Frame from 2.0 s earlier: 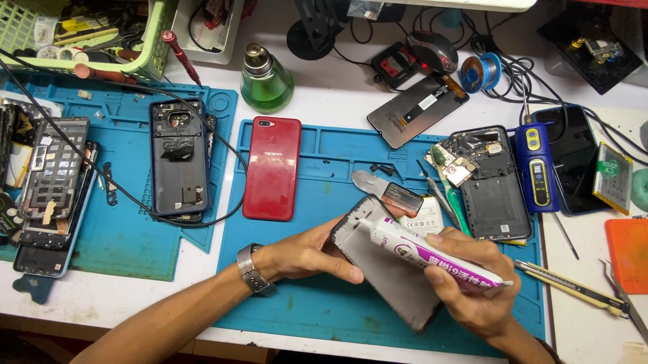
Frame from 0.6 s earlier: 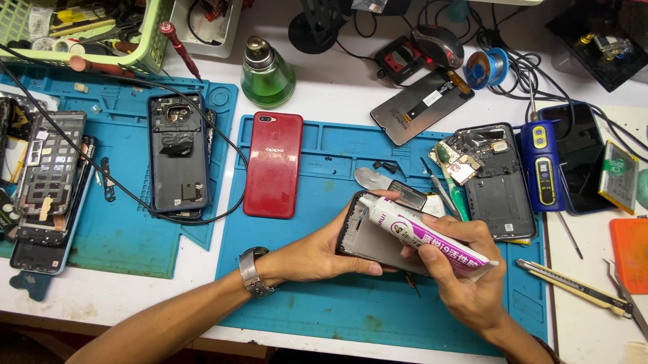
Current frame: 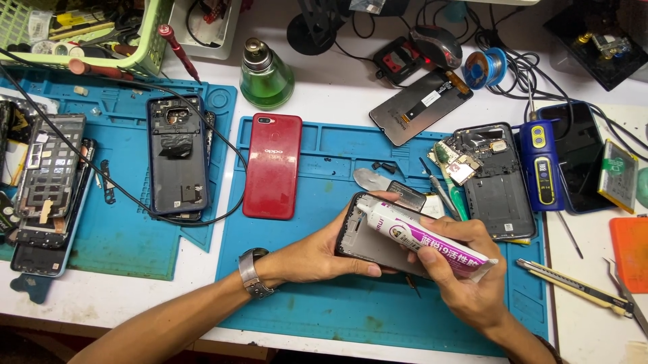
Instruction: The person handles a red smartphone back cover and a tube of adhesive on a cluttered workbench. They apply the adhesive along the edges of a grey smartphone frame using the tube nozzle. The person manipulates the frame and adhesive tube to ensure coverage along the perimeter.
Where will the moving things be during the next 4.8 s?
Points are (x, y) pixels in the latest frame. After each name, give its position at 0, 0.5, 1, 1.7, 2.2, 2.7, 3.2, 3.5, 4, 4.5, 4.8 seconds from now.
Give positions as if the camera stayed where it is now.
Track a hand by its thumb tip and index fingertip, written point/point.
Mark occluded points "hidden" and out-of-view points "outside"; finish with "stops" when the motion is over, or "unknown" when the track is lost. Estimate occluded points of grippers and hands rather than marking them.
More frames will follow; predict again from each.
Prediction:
white and purple adhesive tube: (425, 240) (427, 238) (427, 238) (427, 239) (427, 239) (425, 239) (430, 232) (429, 227) (420, 229) stops

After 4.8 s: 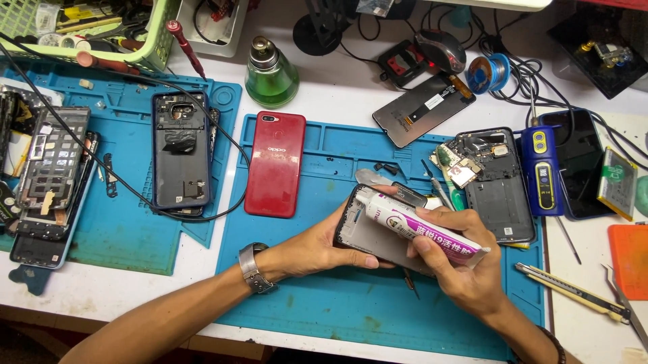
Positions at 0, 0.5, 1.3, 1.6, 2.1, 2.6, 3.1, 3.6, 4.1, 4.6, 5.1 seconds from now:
white and purple adhesive tube: (422, 229) (421, 231) (419, 233) (418, 235) (420, 234) (420, 235) (420, 233) (420, 235) stops
right hand: (420, 242)/(424, 218) (419, 244)/(423, 222) (418, 246)/(424, 225) (417, 250)/(423, 224) (418, 249)/(423, 226) (418, 249)/(424, 224) (419, 246)/(424, 228) (418, 249)/(422, 227) (414, 254)/(418, 224) stops

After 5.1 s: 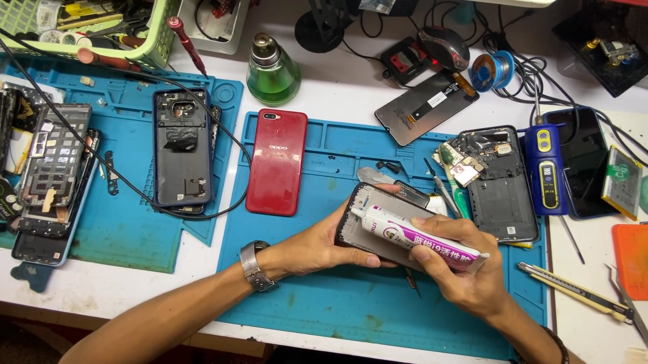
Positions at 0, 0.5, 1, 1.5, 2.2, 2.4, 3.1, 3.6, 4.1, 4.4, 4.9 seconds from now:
grey smartphone frame: (389, 245) (389, 245) (390, 247) (390, 247) (395, 217) (395, 215) (395, 216) (395, 216) (395, 221) (392, 219) (388, 220)
white and purple adhesive tube: (419, 238) (419, 238) (418, 240) (417, 239) (416, 245) (417, 243) (416, 245) (417, 244) (413, 253) stops
right hand: (418, 254)/(422, 225) (417, 255)/(422, 225) (415, 256)/(420, 227) (417, 256)/(421, 227) (415, 258)/(417, 230) (416, 256)/(420, 232) (415, 260)/(418, 230) (417, 258)/(419, 230) (412, 266)/(413, 236) stops

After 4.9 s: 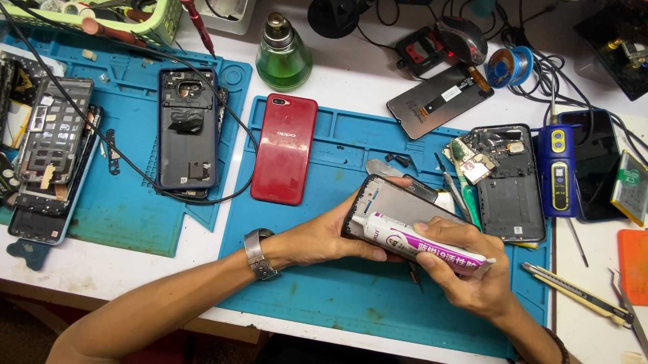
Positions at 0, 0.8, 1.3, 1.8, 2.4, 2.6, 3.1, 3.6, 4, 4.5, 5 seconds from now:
grey smartphone frame: (399, 213) (399, 199) (408, 187) (399, 222) (387, 210) (390, 213) (390, 214) stops
white and purple adhesive tube: (423, 245) (512, 222) (502, 211) (493, 209) (452, 228) (455, 222) (452, 222) (449, 225) (451, 224) (446, 227) (446, 230)
left hand: (385, 259)/(406, 179) (343, 177)/(378, 162) (349, 165)/(394, 144) (346, 159)/(413, 172) (358, 189)/(394, 169) (361, 194)/(398, 174) (362, 194)/(397, 175) stops
right hand: (423, 257)/(425, 232) (510, 242)/(538, 208) (504, 228)/(521, 200) (508, 223)/(506, 197) (446, 239)/(458, 214) (451, 231)/(460, 211) (447, 231)/(455, 213) (444, 236)/(452, 214) (446, 233)/(454, 214) (442, 235)/(448, 214) (441, 236)/(447, 217)

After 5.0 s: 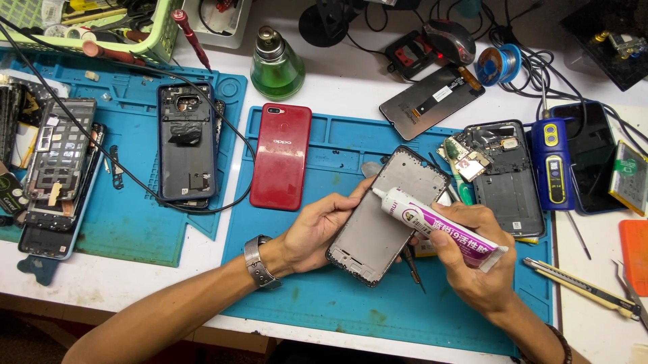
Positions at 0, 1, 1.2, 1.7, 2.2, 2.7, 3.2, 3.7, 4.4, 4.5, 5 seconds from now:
white and purple adhesive tube: (440, 227) (435, 232) (438, 231) (408, 268) (399, 266) (394, 265) (397, 263) (396, 262) (445, 221) (440, 223) (432, 226)
left hand: (352, 195)/(386, 177) (351, 197)/(385, 179) (351, 187)/(388, 178) (339, 172)/(384, 176) (346, 177)/(399, 196) (353, 185)/(397, 206) (353, 185)/(395, 207) (355, 184)/(395, 212) stops
right hand: (436, 234)/(441, 215) (431, 241)/(436, 217) (434, 239)/(439, 217) (403, 282)/(399, 252) (395, 284)/(391, 252) (390, 285)/(387, 252) (391, 283)/(389, 252) (389, 280)/(388, 252) (442, 225)/(448, 206) (435, 229)/(444, 211) (428, 233)/(432, 210)

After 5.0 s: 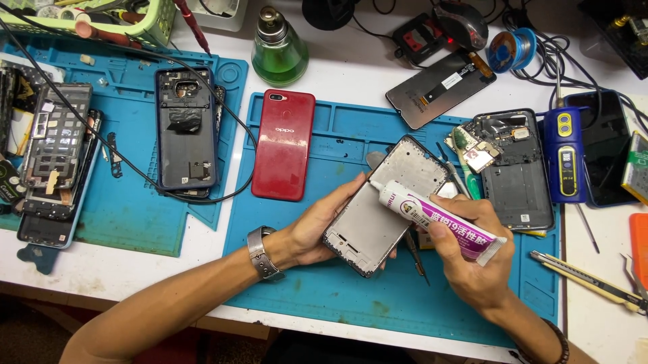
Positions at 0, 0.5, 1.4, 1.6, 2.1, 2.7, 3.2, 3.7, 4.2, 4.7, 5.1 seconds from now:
grey smartphone frame: (383, 208) (384, 208) (391, 182) (391, 183) (390, 186) (390, 188) (389, 194) (389, 193) (387, 197) stops
white and purple adhesive tube: (439, 219) (439, 219) (433, 223) (433, 223) (430, 226) (428, 228) (425, 232) (425, 232) (420, 235) stops
left hand: (365, 175)/(405, 203) (366, 176)/(406, 198) (365, 175)/(404, 200) (366, 176)/(406, 201) (365, 174)/(406, 199) (364, 174)/(403, 194) (363, 175)/(402, 191) stops
right hand: (435, 226)/(439, 203) (436, 227)/(438, 204) (428, 233)/(429, 209) (428, 232)/(430, 207) (428, 233)/(430, 210) (424, 236)/(427, 212) (421, 241)/(422, 214) (421, 241)/(422, 214) (417, 245)/(417, 218) stops

